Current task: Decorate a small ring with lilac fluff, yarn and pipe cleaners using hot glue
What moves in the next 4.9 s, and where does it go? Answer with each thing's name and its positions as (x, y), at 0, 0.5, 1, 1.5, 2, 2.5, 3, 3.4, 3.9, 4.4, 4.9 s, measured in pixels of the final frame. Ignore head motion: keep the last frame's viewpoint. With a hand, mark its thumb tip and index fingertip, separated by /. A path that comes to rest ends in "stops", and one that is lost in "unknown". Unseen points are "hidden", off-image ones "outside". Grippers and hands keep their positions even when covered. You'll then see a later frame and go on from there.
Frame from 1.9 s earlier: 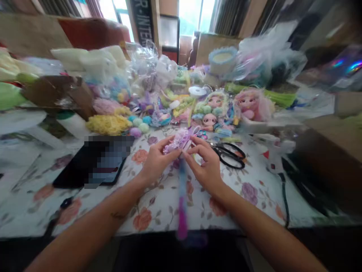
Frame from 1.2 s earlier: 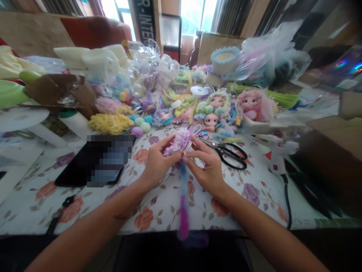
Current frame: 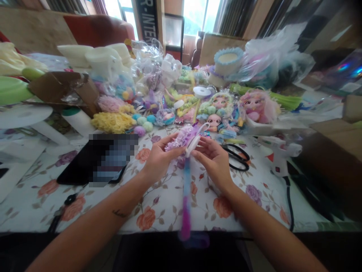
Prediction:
lilac fluffy ring ornament with multicolored tail: (184, 141) (186, 145) (189, 142) (188, 143) (185, 144) (187, 147) (180, 141) (174, 137) (176, 142) (175, 142) (177, 144)
white hot glue gun: (281, 153) (281, 153) (281, 153) (281, 153) (281, 153) (281, 153) (281, 153) (281, 153) (281, 151) (235, 175) (222, 173)
left hand: (187, 147)/(181, 133) (190, 154)/(184, 136) (188, 148)/(188, 136) (188, 145)/(189, 146) (188, 146)/(189, 136) (194, 160)/(190, 136) (181, 140)/(181, 144) (176, 136)/(177, 140) (183, 142)/(181, 146) (181, 140)/(181, 140) (184, 144)/(184, 143)
right hand: (191, 152)/(197, 138) (192, 156)/(200, 141) (188, 153)/(196, 146) (188, 154)/(195, 145) (189, 154)/(194, 144) (190, 158)/(194, 141) (189, 153)/(190, 146) (257, 158)/(260, 154) (269, 158)/(282, 167) (219, 191)/(213, 185) (205, 184)/(208, 193)

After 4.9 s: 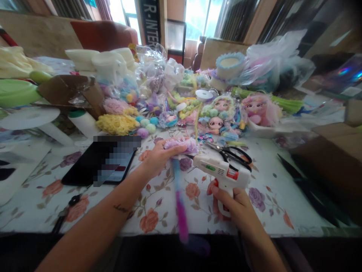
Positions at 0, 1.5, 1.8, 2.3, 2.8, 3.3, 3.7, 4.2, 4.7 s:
white hot glue gun: (226, 175) (227, 172) (228, 170) (247, 169) (297, 154) (281, 154) stops
left hand: (187, 146)/(187, 146) (188, 147)/(187, 149) (189, 147)/(188, 148) (188, 145)/(188, 146) (180, 138)/(180, 138) (182, 141)/(180, 142) (184, 140)/(184, 143) (186, 142)/(186, 143) (187, 142)/(187, 144)
right hand: (208, 186)/(211, 195) (213, 185)/(220, 211) (214, 182)/(211, 192) (234, 180)/(241, 196) (277, 162)/(281, 171) (283, 162)/(282, 164) (185, 155)/(189, 158) (190, 151)/(188, 155) (193, 148)/(191, 151)

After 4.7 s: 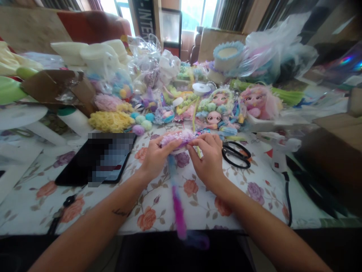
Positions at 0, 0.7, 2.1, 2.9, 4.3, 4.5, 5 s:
left hand: (183, 138)/(183, 140) (183, 138)/(182, 143) (181, 149)/(185, 134) (182, 142)/(174, 131) (181, 144)/(180, 144) (183, 142)/(182, 141) (183, 142)/(182, 140)
right hand: (190, 144)/(188, 147) (186, 142)/(195, 133) (185, 144)/(192, 134) (187, 143)/(191, 134) (185, 143)/(195, 137) stops

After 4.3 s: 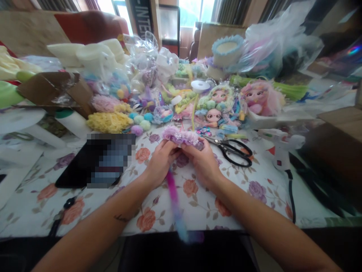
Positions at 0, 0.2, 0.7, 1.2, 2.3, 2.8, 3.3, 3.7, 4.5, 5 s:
left hand: (179, 144)/(178, 144) (181, 142)/(180, 141) (181, 142)/(180, 140) (183, 146)/(182, 142) (183, 144)/(180, 143) (180, 144)/(178, 144) (183, 145)/(181, 143) (180, 141)/(176, 136) (188, 145)/(184, 138) (182, 144)/(182, 142)
right hand: (183, 143)/(194, 136) (183, 144)/(194, 136) (183, 147)/(194, 134) (186, 147)/(193, 132) (186, 144)/(190, 137) (186, 146)/(192, 140) (185, 146)/(189, 143) (184, 143)/(181, 143) (190, 145)/(190, 147) (186, 144)/(189, 149)

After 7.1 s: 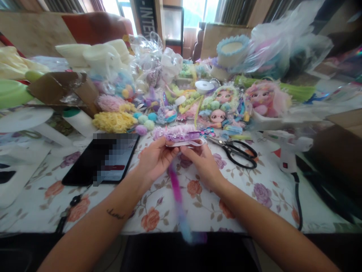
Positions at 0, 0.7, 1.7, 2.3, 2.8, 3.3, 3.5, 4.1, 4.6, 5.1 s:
lilac fluffy ring ornament with multicolored tail: (181, 136) (180, 134) (180, 133) (177, 126) (187, 136) (193, 138) (192, 142) (174, 133) (184, 134) (187, 131)
left hand: (172, 141)/(173, 137) (170, 138)/(171, 133) (175, 139)/(177, 135) (166, 127)/(175, 130) (175, 132)/(186, 141) (186, 142)/(185, 141) (188, 143)/(187, 144) (176, 134)/(171, 136) (182, 137)/(183, 138) (183, 139)/(183, 139)
right hand: (181, 146)/(186, 141) (187, 145)/(203, 131) (188, 142)/(189, 137) (189, 143)/(194, 141) (186, 148)/(202, 124) (194, 146)/(203, 119) (193, 149)/(197, 122) (195, 150)/(185, 147) (197, 141)/(191, 134) (194, 147)/(191, 145)

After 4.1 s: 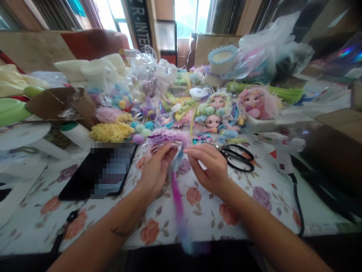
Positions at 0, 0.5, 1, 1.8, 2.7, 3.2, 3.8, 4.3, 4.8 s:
lilac fluffy ring ornament with multicolored tail: (170, 141) (180, 141) (182, 139) (184, 140) (183, 141) (185, 141) (185, 142) (182, 139) (181, 139)
left hand: (172, 142)/(168, 144) (178, 145)/(179, 146) (179, 146)/(179, 147) (183, 148)/(180, 148) (183, 149)/(175, 146) (183, 148)/(176, 146) (185, 151)/(182, 150) (177, 145)/(176, 145) (174, 145)/(176, 146)
right hand: (191, 157)/(180, 155) (193, 148)/(187, 141) (190, 154)/(187, 152) (193, 149)/(190, 153) (193, 149)/(188, 152) (195, 148)/(191, 152) (195, 150)/(194, 153) (281, 154)/(290, 149) (269, 154)/(286, 165)

